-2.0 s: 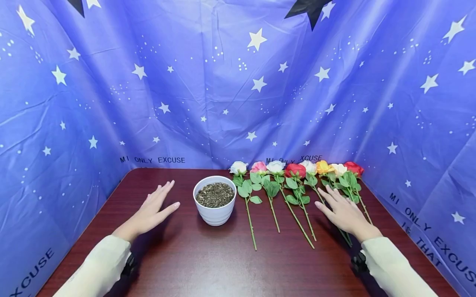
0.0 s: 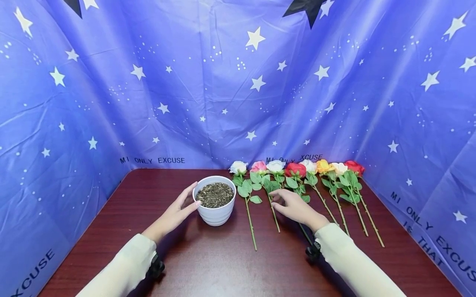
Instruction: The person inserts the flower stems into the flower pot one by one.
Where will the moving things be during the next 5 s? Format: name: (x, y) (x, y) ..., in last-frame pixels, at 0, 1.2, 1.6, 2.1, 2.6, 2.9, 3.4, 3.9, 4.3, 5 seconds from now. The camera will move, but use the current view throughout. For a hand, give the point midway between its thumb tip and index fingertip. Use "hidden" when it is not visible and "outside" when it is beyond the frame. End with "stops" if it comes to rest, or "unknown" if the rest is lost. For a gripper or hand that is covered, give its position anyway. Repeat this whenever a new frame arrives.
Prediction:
white rose: (245, 198) (245, 198) (246, 198) (246, 199) (247, 194) (248, 189) (249, 168) (247, 147) (244, 137) (228, 123)
right hand: (275, 200) (249, 212) (249, 212) (250, 213) (253, 208) (254, 204) (255, 189) (252, 172) (247, 163) (230, 149)

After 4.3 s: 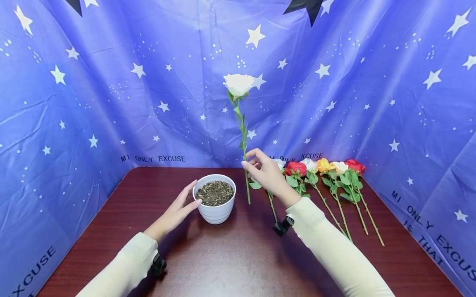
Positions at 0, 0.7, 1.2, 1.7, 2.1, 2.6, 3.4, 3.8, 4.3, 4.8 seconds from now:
white rose: (244, 135) (228, 122) (219, 124) (209, 133) (208, 138) (210, 143) (208, 149) stops
right hand: (247, 162) (230, 148) (220, 146) (213, 152) (211, 156) (211, 159) (211, 166) (210, 168) stops

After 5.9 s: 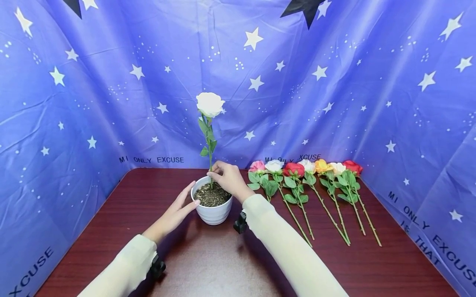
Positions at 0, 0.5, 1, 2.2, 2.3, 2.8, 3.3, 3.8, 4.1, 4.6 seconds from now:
right hand: (212, 174) (211, 172) (210, 171) (209, 169) (209, 169) (215, 168) (228, 172) (248, 177) (256, 184) (268, 196)

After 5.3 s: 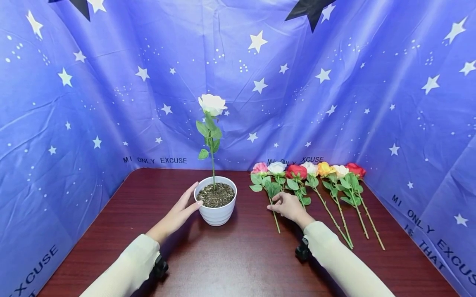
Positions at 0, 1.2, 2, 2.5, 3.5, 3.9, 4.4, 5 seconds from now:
pink rose: (269, 195) (268, 194) (267, 179) (263, 169) (250, 148) (245, 144) (235, 146) (228, 152)
right hand: (274, 206) (273, 206) (272, 191) (266, 184) (251, 165) (243, 160) (233, 160) (228, 164)

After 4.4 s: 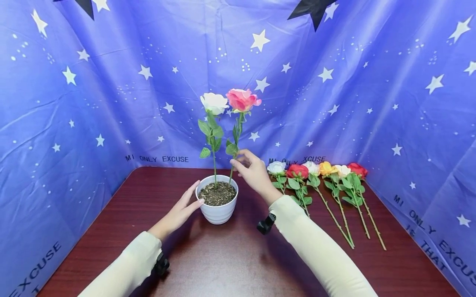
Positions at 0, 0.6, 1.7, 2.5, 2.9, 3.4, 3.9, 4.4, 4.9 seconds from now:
pink rose: (237, 144) (230, 151) (225, 156) (226, 158) (226, 159) (226, 160) stops
right hand: (234, 159) (229, 163) (226, 170) (227, 174) (227, 177) stops

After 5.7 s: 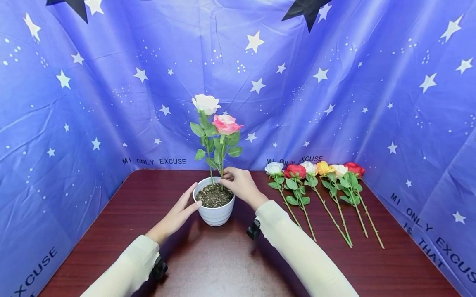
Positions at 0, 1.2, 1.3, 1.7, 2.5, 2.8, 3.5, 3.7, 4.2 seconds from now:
right hand: (223, 178) (245, 181) (251, 181) (267, 182) (285, 198) (289, 201) (287, 208) stops

